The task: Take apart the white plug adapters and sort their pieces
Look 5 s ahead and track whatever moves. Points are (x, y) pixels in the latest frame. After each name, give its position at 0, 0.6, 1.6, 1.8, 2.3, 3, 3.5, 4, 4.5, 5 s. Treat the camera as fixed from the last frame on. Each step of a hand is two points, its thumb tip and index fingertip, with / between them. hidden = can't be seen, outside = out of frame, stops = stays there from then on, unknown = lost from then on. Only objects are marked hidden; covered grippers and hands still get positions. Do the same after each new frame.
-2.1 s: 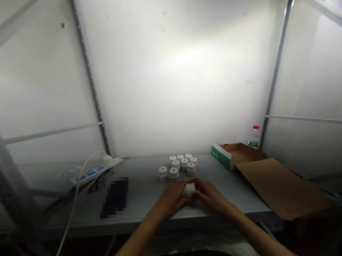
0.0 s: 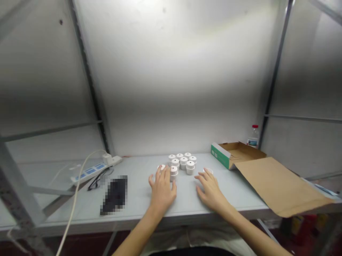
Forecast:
white plug adapter body: hidden (170, 174) (183, 188) (185, 189) (184, 188) (186, 186) (185, 185) (181, 185) hidden hidden
white plug adapter cap: (162, 167) (170, 168) (183, 183) (190, 186) (190, 187) (190, 185) (194, 187) (195, 188) (200, 183) (206, 178)
white plug adapter body: (174, 176) (179, 177) (192, 178) stops
white plug adapter cap: (174, 169) (179, 170) (192, 172) stops
left hand: (171, 181)/(173, 169) (174, 181)/(175, 169) (186, 194)/(188, 180) (185, 195)/(189, 178) (187, 195)/(191, 183) (185, 194)/(190, 176) (182, 182)/(188, 176) (184, 190)/(184, 184) (180, 186)/(187, 182) (166, 184)/(176, 181)
right hand: (199, 187)/(194, 179) (194, 194)/(187, 184) (190, 199)/(184, 180) (190, 196)/(187, 181) (197, 194)/(188, 188) (197, 192)/(187, 189) (197, 189)/(190, 182) (194, 193)/(193, 190) (205, 186)/(199, 181) (199, 183)/(201, 191)

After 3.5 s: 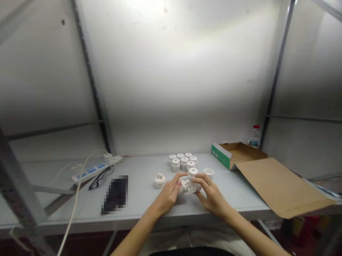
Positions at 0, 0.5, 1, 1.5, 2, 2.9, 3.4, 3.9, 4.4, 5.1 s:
white plug adapter body: (186, 185) (182, 185) hidden hidden hidden (163, 178) stops
white plug adapter cap: (195, 187) (196, 188) (201, 183) (206, 179) (211, 174) stops
white plug adapter body: (193, 176) (193, 176) (193, 176) (193, 176) (193, 176) (191, 184) (187, 192) (186, 194) stops
white plug adapter cap: (193, 171) (193, 171) (193, 171) (193, 171) (193, 171) (191, 176) (188, 186) (188, 189) stops
left hand: (183, 182)/(189, 176) (185, 190)/(185, 184) (181, 186)/(187, 182) (166, 184)/(177, 181) (171, 182)/(175, 181) (185, 190)/(189, 176) (193, 201)/(194, 180) (193, 203)/(193, 183) (194, 202)/(195, 185) (193, 203)/(192, 179)
right hand: (198, 189)/(191, 182) (195, 193)/(194, 190) (206, 187)/(199, 181) (199, 183)/(201, 191) (200, 184)/(200, 186) (194, 192)/(188, 177) (192, 195)/(193, 187) (189, 201)/(186, 183) stops

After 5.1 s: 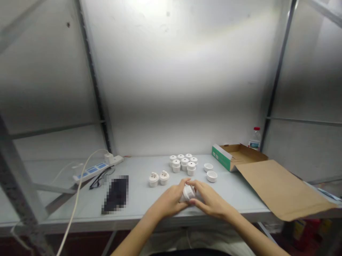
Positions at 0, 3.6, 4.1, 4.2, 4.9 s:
right hand: (192, 201)/(186, 185) (198, 196)/(188, 195) (199, 195)/(190, 191) (199, 195)/(190, 191) (196, 196)/(187, 188)

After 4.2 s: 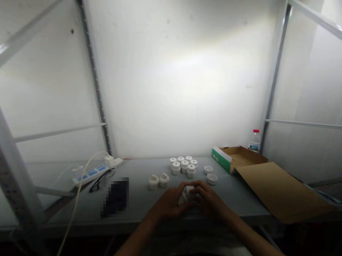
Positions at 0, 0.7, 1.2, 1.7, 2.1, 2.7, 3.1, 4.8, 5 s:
white plug adapter body: (183, 197) (184, 196) (185, 193) (184, 192) (184, 191) (183, 190) (183, 190) (146, 167) (143, 168)
white plug adapter cap: (189, 191) (190, 193) (195, 188) (193, 188) (193, 190) (197, 186) (199, 183) (202, 181) (202, 181)
left hand: (192, 206)/(192, 187) (191, 205)/(194, 192) (190, 200)/(191, 187) (187, 198)/(190, 185) (186, 197)/(191, 186) (186, 196)/(191, 187) (186, 196)/(191, 187) (146, 167)/(147, 166) (143, 168)/(142, 164)
right hand: (199, 198)/(190, 194) (196, 199)/(187, 191) (197, 195)/(193, 184) (196, 194)/(195, 191) (194, 197)/(189, 187) (198, 187)/(193, 185) (199, 187)/(194, 180) (193, 199)/(185, 191) (192, 199)/(186, 192)

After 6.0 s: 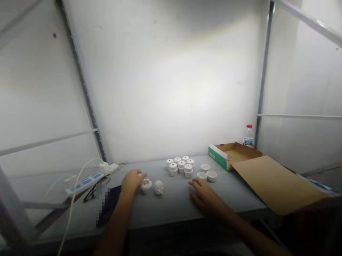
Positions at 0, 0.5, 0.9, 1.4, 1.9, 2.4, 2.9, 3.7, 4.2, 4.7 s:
white plug adapter body: (188, 174) (188, 174) (189, 173) (184, 178) (183, 186) (186, 188) (187, 188) (184, 182) (176, 186) (168, 184)
white plug adapter cap: (188, 167) (188, 167) (189, 167) (185, 172) (183, 179) (191, 186) (192, 186) (194, 185) (195, 185) (202, 183)
left hand: (145, 174)/(141, 173) (159, 164)/(159, 160) (185, 174)/(190, 165) (185, 178)/(185, 171) (187, 191)/(185, 179) (188, 193)/(192, 183) (187, 193)/(193, 182) (185, 189)/(187, 174) (178, 186)/(179, 179) (165, 185)/(172, 180)
right hand: (192, 194)/(187, 185) (191, 196)/(187, 186) (191, 196)/(187, 186) (192, 193)/(189, 188) (191, 193)/(187, 178) (193, 192)/(190, 184) (194, 191)/(190, 186) (198, 190)/(190, 181) (197, 189)/(198, 190) (204, 185)/(200, 182)

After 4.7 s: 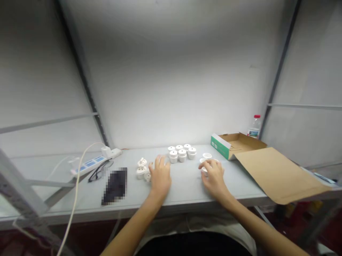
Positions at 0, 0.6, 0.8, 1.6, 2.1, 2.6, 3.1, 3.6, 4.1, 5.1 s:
white plug adapter body: (168, 170) (159, 167) stops
white plug adapter cap: (204, 170) (213, 169) stops
white plug adapter body: (173, 159) (175, 155) (175, 158) (188, 172) (188, 174) (189, 174) (188, 175) (188, 175) (185, 168) hidden
white plug adapter cap: (173, 153) (174, 150) (174, 153) (191, 168) (193, 173) (194, 173) (193, 174) (193, 174) (195, 171) hidden
left hand: (165, 171)/(172, 167) (173, 160)/(177, 150) (174, 161)/(176, 155) (191, 179)/(192, 164) (188, 180)/(195, 172) unknown
right hand: (204, 172)/(200, 169) (189, 191)/(184, 174) (188, 189)/(184, 173) (190, 180)/(189, 165) (196, 178)/(193, 171) (194, 177)/(192, 169) (194, 176)/(192, 171) (194, 177)/(191, 171) (196, 178)/(192, 167) (194, 179)/(189, 174)

